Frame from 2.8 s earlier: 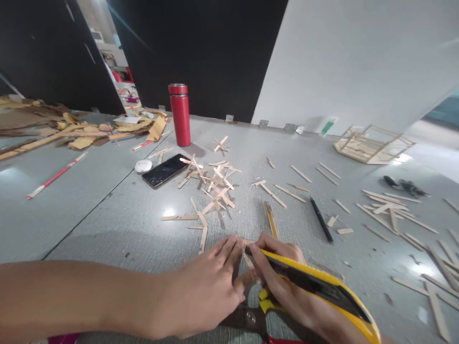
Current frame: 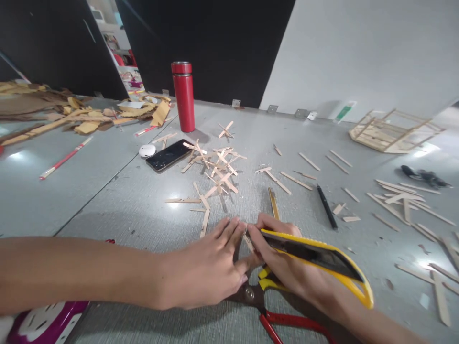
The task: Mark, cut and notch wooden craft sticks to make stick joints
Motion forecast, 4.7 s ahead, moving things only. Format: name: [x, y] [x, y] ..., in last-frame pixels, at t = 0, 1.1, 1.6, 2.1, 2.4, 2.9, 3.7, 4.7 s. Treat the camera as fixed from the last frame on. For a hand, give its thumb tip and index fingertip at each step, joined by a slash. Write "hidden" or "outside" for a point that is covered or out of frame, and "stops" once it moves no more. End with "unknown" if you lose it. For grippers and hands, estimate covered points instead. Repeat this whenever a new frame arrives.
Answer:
yellow and black utility knife: [316, 255] [324, 261] [321, 258] [322, 256] [320, 252] [326, 259] [319, 269] [320, 257]
right hand: [253, 226]/[259, 246] [252, 228]/[268, 246] [249, 226]/[261, 243] [249, 227]/[259, 244] [246, 234]/[254, 245] [258, 233]/[260, 243] [270, 240]/[262, 240] [266, 228]/[263, 230]

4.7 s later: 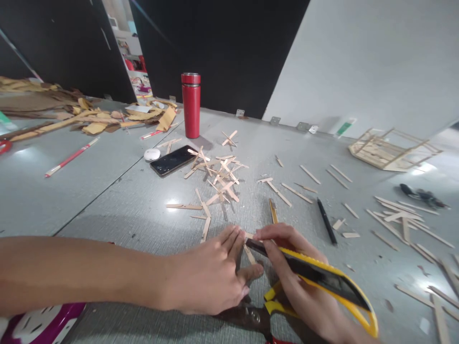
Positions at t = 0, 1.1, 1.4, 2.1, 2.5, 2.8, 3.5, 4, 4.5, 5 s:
yellow and black utility knife: [319, 274] [328, 289] [333, 291] [339, 298] [320, 296] [328, 280] [324, 279] [322, 279] [325, 280] [317, 286]
left hand: [250, 290]/[259, 258] [250, 290]/[271, 262] [249, 292]/[268, 262] [252, 293]/[270, 264] [251, 285]/[264, 260] [253, 287]/[266, 259] [254, 285]/[274, 257] [253, 284]/[271, 258] [253, 283]/[270, 256] [253, 284]/[261, 258]
right hand: [266, 240]/[264, 242] [272, 235]/[276, 261] [274, 237]/[277, 263] [277, 243]/[280, 269] [262, 250]/[263, 260] [267, 239]/[268, 257] [261, 237]/[264, 257] [261, 236]/[263, 256] [261, 235]/[263, 255] [259, 239]/[265, 257]

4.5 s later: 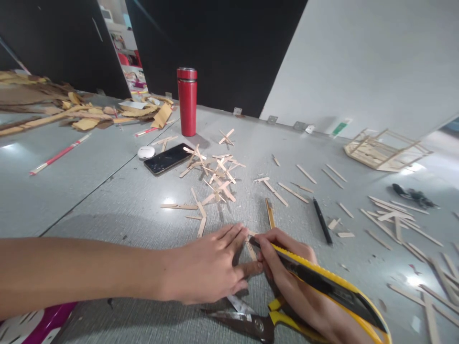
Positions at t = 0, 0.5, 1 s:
yellow and black utility knife: [321, 281] [313, 287] [316, 296]
left hand: [249, 285]/[267, 256] [249, 285]/[258, 258] [243, 278]/[252, 256]
right hand: [258, 235]/[259, 255] [255, 240]/[261, 258] [256, 246]/[266, 264]

